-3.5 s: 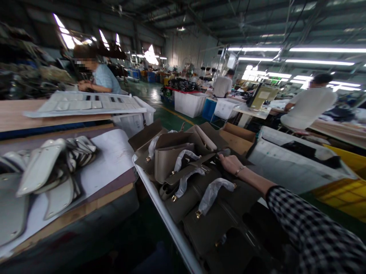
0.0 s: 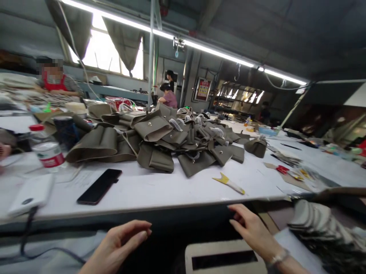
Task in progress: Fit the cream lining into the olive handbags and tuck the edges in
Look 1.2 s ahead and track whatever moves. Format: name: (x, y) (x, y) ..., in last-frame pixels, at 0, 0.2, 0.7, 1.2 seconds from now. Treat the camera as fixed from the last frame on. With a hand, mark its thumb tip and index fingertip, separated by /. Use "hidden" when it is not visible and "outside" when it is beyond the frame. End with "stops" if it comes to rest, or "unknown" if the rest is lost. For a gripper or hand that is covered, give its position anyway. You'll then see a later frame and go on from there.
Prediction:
olive handbag: (196, 162) (196, 162) (196, 158) (204, 149)
left hand: (148, 231)/(153, 228) (155, 219)/(158, 218) unknown
right hand: (232, 218)/(225, 209) (201, 188)/(197, 178) (195, 169)/(193, 169) (201, 144)/(202, 150)

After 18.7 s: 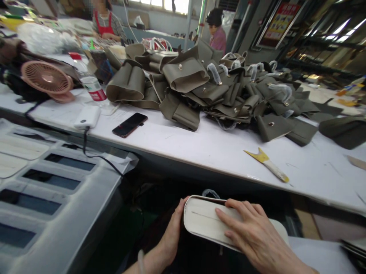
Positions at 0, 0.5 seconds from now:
olive handbag: (217, 244) (216, 251)
cream oval lining with olive pocket: (229, 225) (233, 235)

